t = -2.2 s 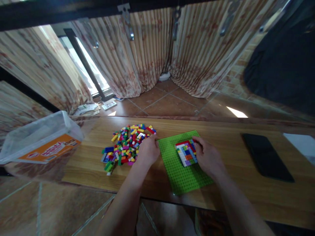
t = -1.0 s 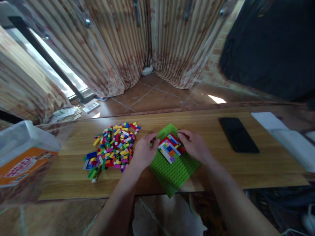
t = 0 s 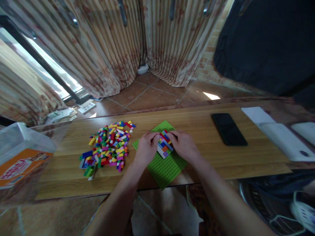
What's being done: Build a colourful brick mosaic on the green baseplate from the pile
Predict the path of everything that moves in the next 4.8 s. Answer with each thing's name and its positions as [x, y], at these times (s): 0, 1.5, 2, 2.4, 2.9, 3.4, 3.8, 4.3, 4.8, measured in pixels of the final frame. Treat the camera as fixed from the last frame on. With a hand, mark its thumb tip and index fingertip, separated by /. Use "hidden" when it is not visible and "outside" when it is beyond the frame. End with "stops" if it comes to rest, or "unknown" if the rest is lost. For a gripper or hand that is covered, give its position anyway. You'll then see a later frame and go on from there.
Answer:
long red brick: hidden hidden hidden [142, 128] [153, 139] [144, 133] [145, 134] [147, 134] [148, 135]
small red brick: hidden hidden hidden hidden [155, 133] [177, 129] [175, 135] [172, 139] [173, 141]
left hand: [158, 136]/[162, 135] [131, 129]/[131, 121] [129, 129]/[128, 120] [146, 132]/[143, 121] [158, 136]/[160, 126] [150, 132]/[150, 127] [147, 133]/[151, 128] [148, 135]/[153, 130] [148, 136]/[154, 131]
right hand: [168, 134]/[166, 136] [161, 134]/[166, 132] [162, 133]/[165, 131] [161, 130]/[159, 129] [158, 135]/[157, 133] [175, 128]/[176, 128] [175, 135]/[173, 136] [172, 140]/[169, 139] [172, 138]/[169, 137]

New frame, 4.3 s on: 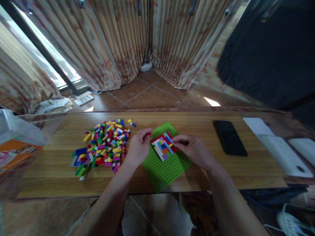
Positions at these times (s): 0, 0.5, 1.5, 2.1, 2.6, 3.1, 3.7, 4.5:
long red brick: [147, 135] [148, 136] [151, 134] [155, 142] [166, 142] [165, 149] stops
left hand: [148, 136]/[153, 131] [149, 137]/[155, 132] [149, 133]/[153, 128] [152, 131]/[161, 131] [153, 134]/[156, 132] [150, 139]/[152, 134] [162, 142]/[158, 135] [165, 143]/[162, 138]
right hand: [173, 144]/[170, 143] [173, 142]/[170, 140] [177, 136]/[175, 136] [163, 143]/[159, 137] [170, 143]/[169, 143] [170, 153]/[171, 157] [167, 154]/[169, 157] [169, 149]/[176, 152]

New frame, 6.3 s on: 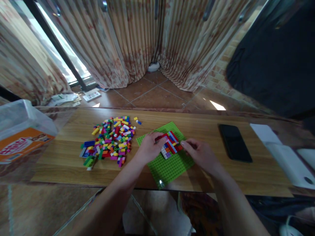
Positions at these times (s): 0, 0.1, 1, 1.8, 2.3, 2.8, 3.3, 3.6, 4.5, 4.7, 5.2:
small blue brick: [139, 123] [139, 123] [139, 123] [139, 123] [139, 123] [151, 129] [167, 139] [173, 144] [179, 140] stops
left hand: [166, 139]/[167, 139] [162, 137]/[167, 137] [164, 140]/[167, 139] [159, 144]/[168, 139] [149, 132]/[152, 126] [138, 124]/[142, 125] [168, 140]/[168, 137] [175, 146]/[173, 138] [160, 134]/[162, 134] stops
right hand: [180, 142]/[180, 149] [184, 139]/[183, 144] [177, 141]/[176, 142] [180, 140]/[176, 139] [182, 139]/[177, 138] [181, 139]/[177, 138] [179, 139]/[173, 135] [175, 145]/[169, 143] [179, 143]/[179, 143] [179, 143]/[179, 143] [183, 137]/[180, 141]

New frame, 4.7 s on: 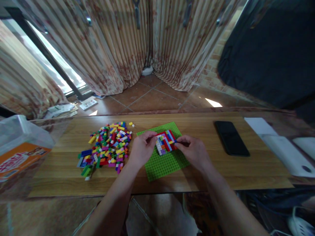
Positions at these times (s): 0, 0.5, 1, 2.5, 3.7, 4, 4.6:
small yellow brick: [131, 123] [131, 123] [131, 123] [131, 123] [182, 141] [178, 145] [175, 144]
left hand: [156, 138]/[159, 138] [154, 138]/[158, 137] [153, 138]/[156, 137] [128, 126]/[130, 125] [161, 139]/[162, 137] stops
right hand: [176, 144]/[176, 144] [179, 137]/[177, 142] [175, 137]/[175, 141] [180, 134]/[176, 141] [183, 142]/[181, 141] [179, 146]/[177, 146] [176, 146]/[177, 148]

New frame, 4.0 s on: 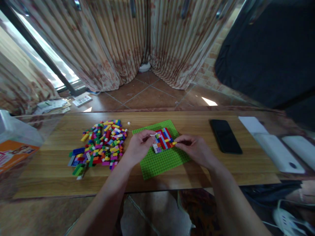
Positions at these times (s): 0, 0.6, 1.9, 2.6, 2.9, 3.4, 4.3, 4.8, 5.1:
left hand: [156, 138]/[157, 136] [156, 139]/[157, 137] [155, 140]/[157, 138] [153, 140]/[156, 138] [152, 140]/[155, 138] [118, 134]/[122, 130] [126, 138]/[126, 136] [144, 136]/[143, 137] [160, 145]/[160, 146]
right hand: [175, 144]/[173, 144] [172, 144]/[173, 146] [170, 144]/[173, 148] [172, 136]/[175, 143] [169, 137]/[173, 144] [168, 139]/[172, 144] [174, 135]/[174, 141] [172, 136]/[168, 136] [159, 148]/[151, 145]

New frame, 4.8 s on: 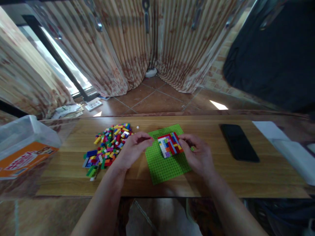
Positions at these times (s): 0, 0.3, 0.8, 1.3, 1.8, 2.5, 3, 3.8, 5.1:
small orange brick: hidden hidden [172, 142] [170, 144] [184, 138] [183, 146] [183, 146] [182, 146] [185, 146]
small purple brick: hidden hidden [170, 148] hidden hidden hidden hidden hidden [160, 149]
left hand: [153, 140]/[153, 141] [170, 149]/[169, 150] [170, 144]/[171, 146] [172, 147]/[169, 157] [164, 143]/[164, 152] [160, 141]/[161, 149] [161, 141]/[159, 151] [163, 144]/[163, 152] [163, 135]/[166, 148]
right hand: [181, 140]/[177, 140] [169, 152]/[161, 149] [172, 145]/[169, 142] [172, 145]/[168, 146] [185, 138]/[183, 139] [183, 148]/[181, 148] [183, 146]/[182, 147] [181, 146]/[182, 148] [187, 146]/[185, 148]

